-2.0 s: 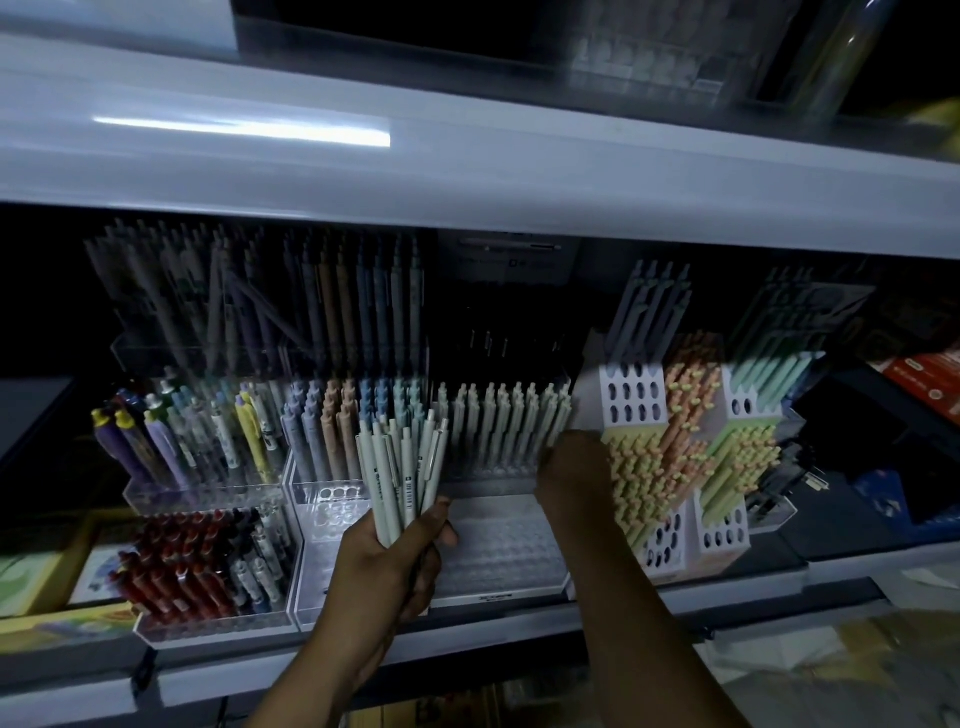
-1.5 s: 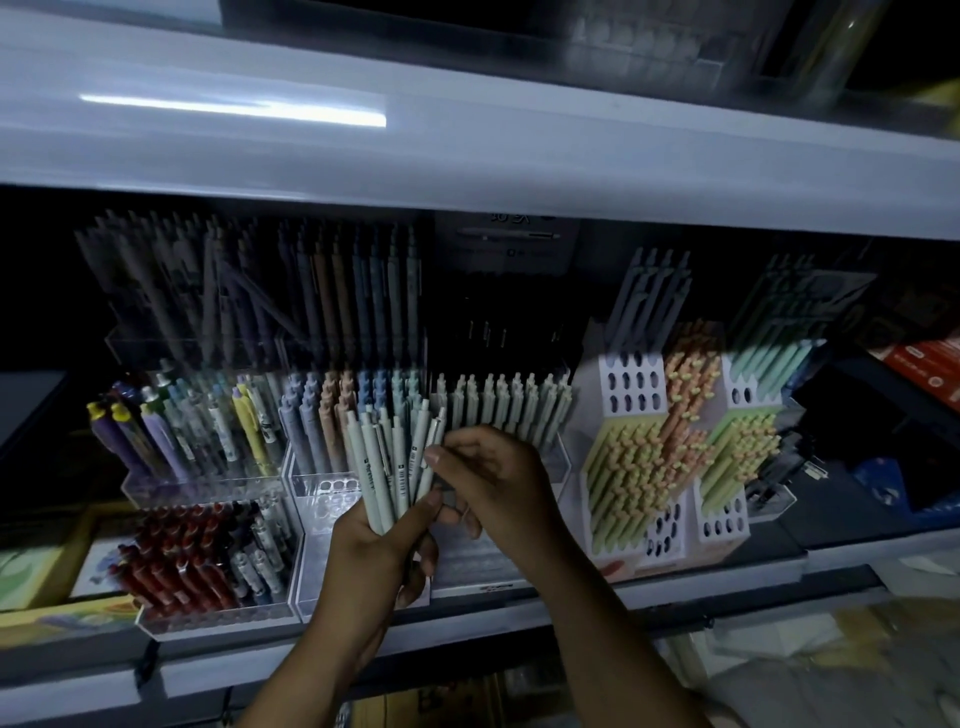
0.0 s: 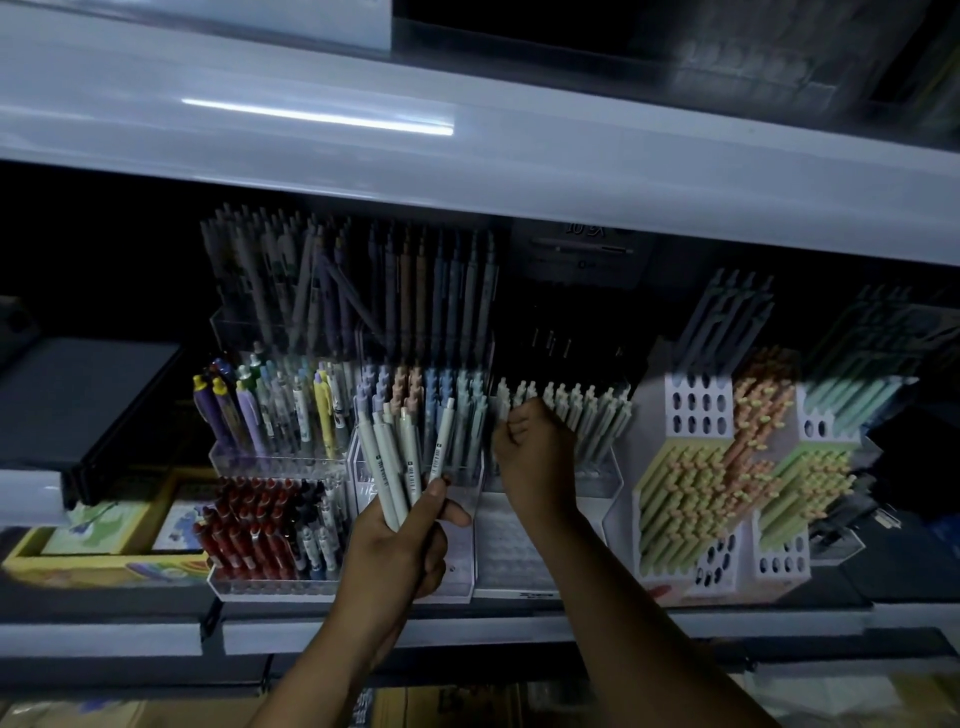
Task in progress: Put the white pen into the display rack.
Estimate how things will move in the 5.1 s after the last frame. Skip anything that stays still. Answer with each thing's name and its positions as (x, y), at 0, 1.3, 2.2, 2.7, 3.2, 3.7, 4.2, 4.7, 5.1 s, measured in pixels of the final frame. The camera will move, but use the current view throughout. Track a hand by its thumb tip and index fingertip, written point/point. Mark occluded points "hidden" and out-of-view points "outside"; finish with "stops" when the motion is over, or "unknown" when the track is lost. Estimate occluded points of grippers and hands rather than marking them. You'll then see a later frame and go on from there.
bunch of white pens: (399, 468) (416, 473) (406, 463) (408, 462) (420, 465) (432, 468) (417, 463) (422, 469) (429, 462)
white pen: (441, 443) (468, 453) (540, 413) (537, 411) hidden hidden hidden hidden hidden
white pen: hidden hidden hidden hidden hidden (476, 476) (555, 417) (552, 418) hidden
left hand: (437, 487)/(460, 523) (455, 490)/(481, 526) (442, 487)/(439, 500) (444, 486)/(445, 507) (450, 486)/(466, 505) (451, 485)/(472, 503) (430, 481)/(453, 483) (443, 487)/(465, 518) (456, 486)/(466, 512)
right hand: (506, 424)/(513, 432) (472, 450)/(471, 457) (529, 423)/(541, 444) (518, 429)/(528, 446) (498, 451)/(505, 457) (497, 445)/(494, 453) (571, 406)/(570, 419) (536, 436)/(543, 453) (535, 439)/(548, 444)

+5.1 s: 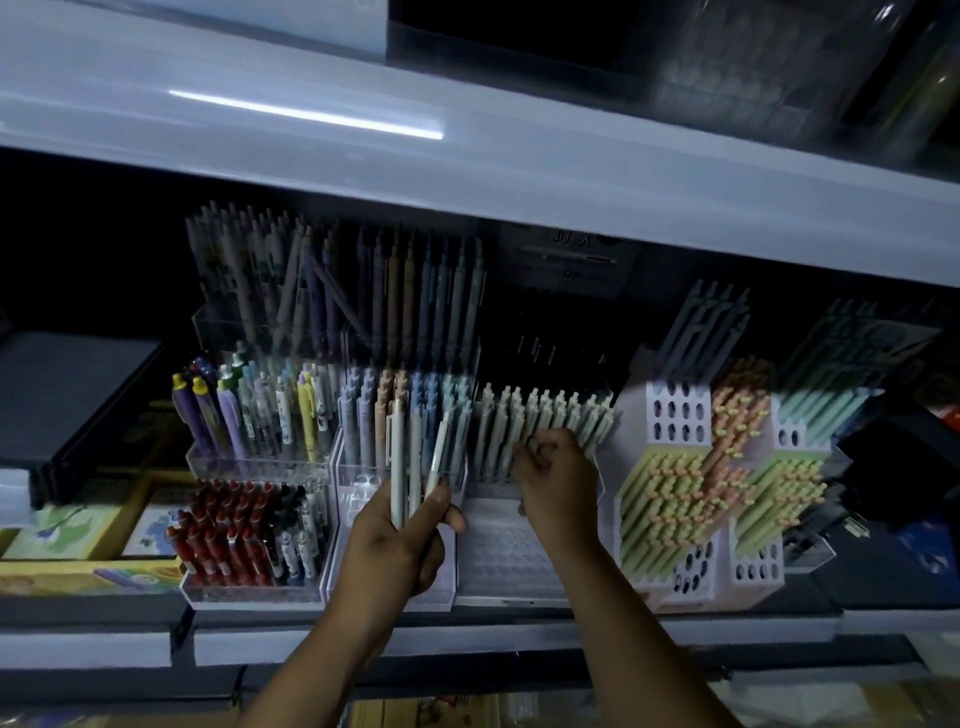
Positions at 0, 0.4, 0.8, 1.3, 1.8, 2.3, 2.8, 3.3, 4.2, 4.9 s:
bunch of white pens: (413, 465) (414, 467) (408, 466) (411, 464) (411, 468) (429, 473) (423, 482) (423, 476) (430, 475) (449, 474)
white pen: (438, 453) (451, 463) (500, 442) (552, 434) (551, 424) hidden hidden hidden hidden hidden
white pen: hidden hidden hidden hidden hidden hidden (457, 480) (575, 434) (572, 425) hidden
left hand: (439, 489)/(449, 515) (448, 492)/(457, 496) (434, 488)/(449, 484) (424, 484)/(447, 483) (430, 489)/(451, 481) (444, 492)/(462, 484) (460, 506)/(455, 530) (428, 496)/(455, 497) (437, 503)/(461, 501) (454, 491)/(468, 539)
right hand: (519, 444)/(532, 449) (465, 426)/(466, 453) (539, 411)/(529, 418) (572, 419)/(567, 420) (534, 428)/(540, 451) (494, 466)/(497, 467) (460, 464)/(464, 468) (599, 423)/(594, 422) (554, 445)/(562, 457) (467, 464)/(466, 472)

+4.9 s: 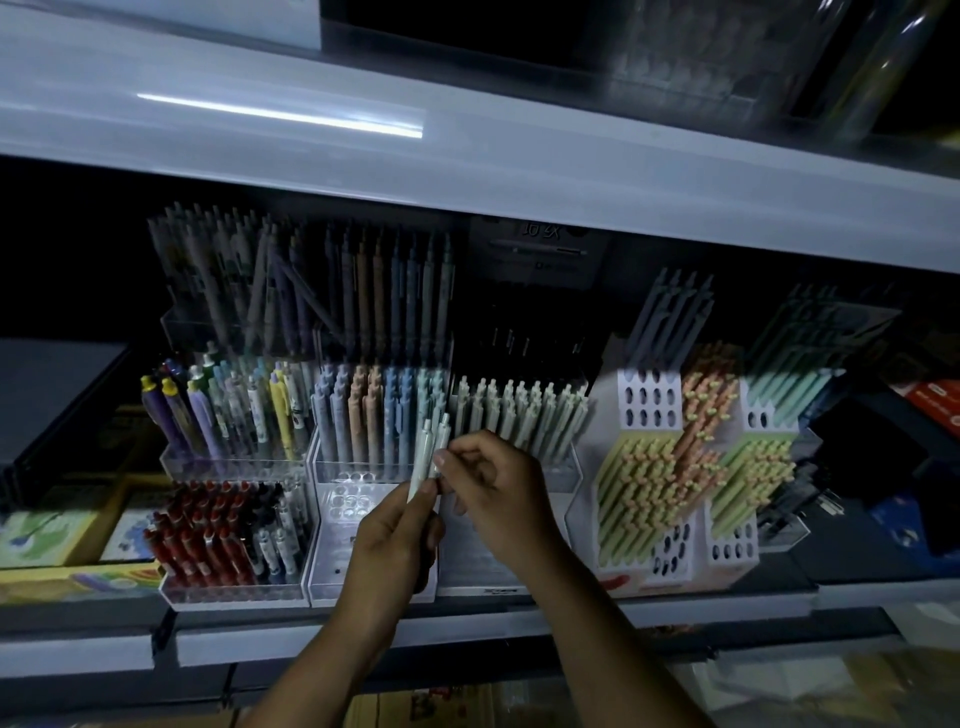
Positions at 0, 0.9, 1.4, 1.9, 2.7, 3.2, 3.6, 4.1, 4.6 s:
white pen: (438, 455) (549, 426) (564, 420) hidden hidden hidden hidden hidden hidden
white pen: hidden hidden (433, 453) (452, 451) (560, 415) (575, 418) hidden hidden hidden
left hand: (428, 482)/(440, 529) (423, 482)/(448, 477) (430, 494)/(454, 502) (450, 488)/(465, 517) (460, 463)/(464, 441) (466, 469)/(456, 439) (442, 506)/(407, 469) unknown
right hand: (440, 456)/(439, 463) (560, 416)/(560, 435) (536, 435)/(544, 454) (456, 447)/(462, 455) (583, 407)/(571, 448) (557, 445)/(571, 455) (498, 469)/(499, 452) outside unknown

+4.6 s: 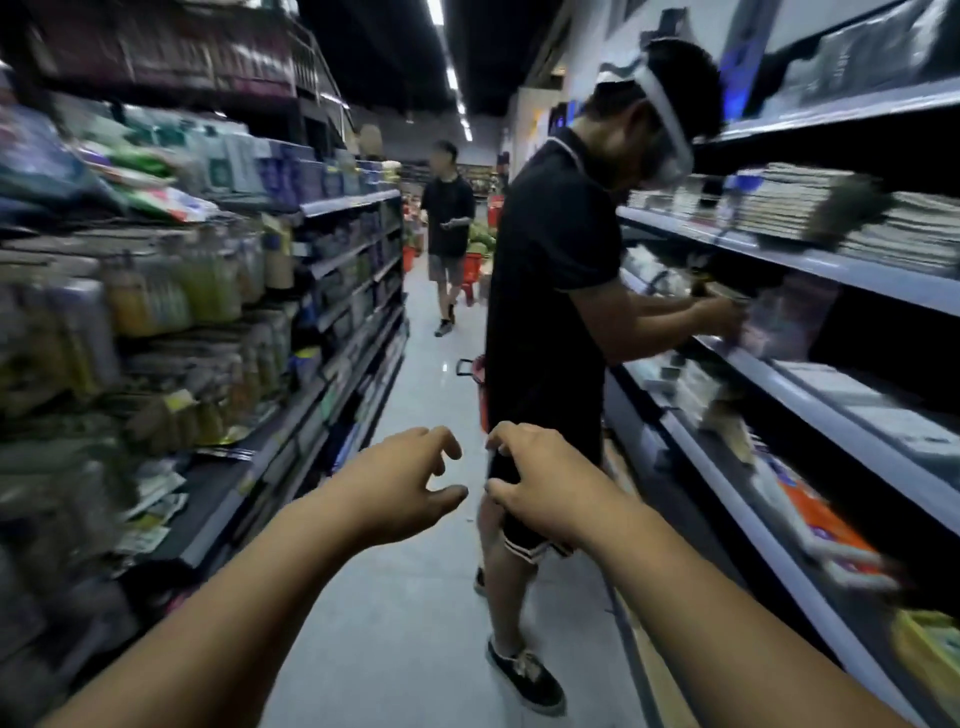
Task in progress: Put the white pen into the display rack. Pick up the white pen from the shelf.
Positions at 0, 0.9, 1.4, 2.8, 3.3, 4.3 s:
left hand: (469, 486)/(460, 451) (366, 287)/(365, 278) (384, 254)/(383, 246) (496, 217)/(499, 216) (552, 217)/(556, 215) (596, 226)/(610, 225)
right hand: (487, 477)/(486, 439) (383, 271)/(388, 259) (396, 247)/(401, 239) (503, 217)/(510, 215) (560, 217)/(566, 215) (624, 227)/(627, 228)

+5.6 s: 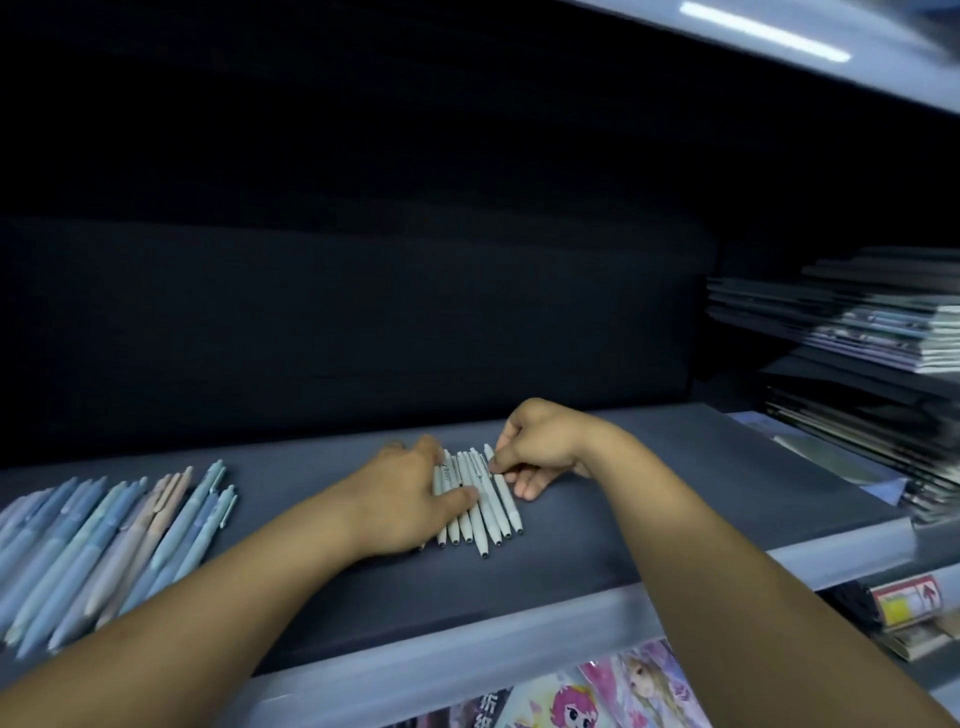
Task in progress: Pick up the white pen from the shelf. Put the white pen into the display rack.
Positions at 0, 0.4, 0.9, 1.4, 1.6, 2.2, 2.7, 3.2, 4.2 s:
bunch of white pens: (477, 497) (453, 494) (443, 410) (500, 409) (512, 405) (498, 431) (459, 399) (628, 377) hidden
left hand: (481, 488)/(447, 462) (502, 493)/(459, 446) (447, 434)/(444, 416) (524, 431)/(535, 429) (522, 455)/(530, 451) (540, 489)/(537, 460) (507, 422)/(483, 436) (671, 445)/(639, 440) unknown
right hand: (498, 467)/(502, 466) (491, 451)/(478, 458) (494, 383)/(511, 383) (483, 381)/(483, 376) (493, 366)/(498, 360) (457, 389)/(462, 362) (531, 370)/(518, 350) (710, 467)/(708, 428) unknown

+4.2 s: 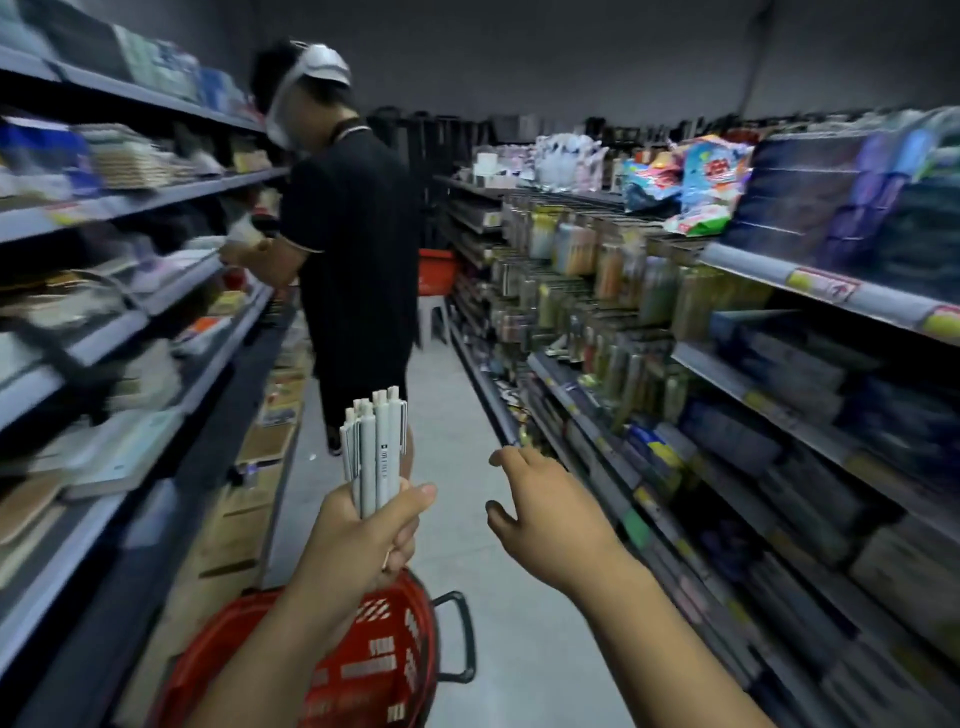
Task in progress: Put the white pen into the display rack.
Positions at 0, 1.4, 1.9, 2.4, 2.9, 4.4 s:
bunch of white pens: (375, 458) (468, 266) (442, 248) (419, 229) (384, 223) (279, 236)
left hand: (441, 490)/(402, 510) (485, 273)/(479, 277) (454, 253)/(451, 256) (429, 233)/(426, 236) (392, 226)/(394, 230) (283, 237)/(289, 241)
right hand: (486, 492)/(493, 450) (493, 277)/(491, 271) (461, 255)/(458, 251) (439, 234)/(438, 230) (400, 225)/(396, 223) (272, 229)/(274, 232)

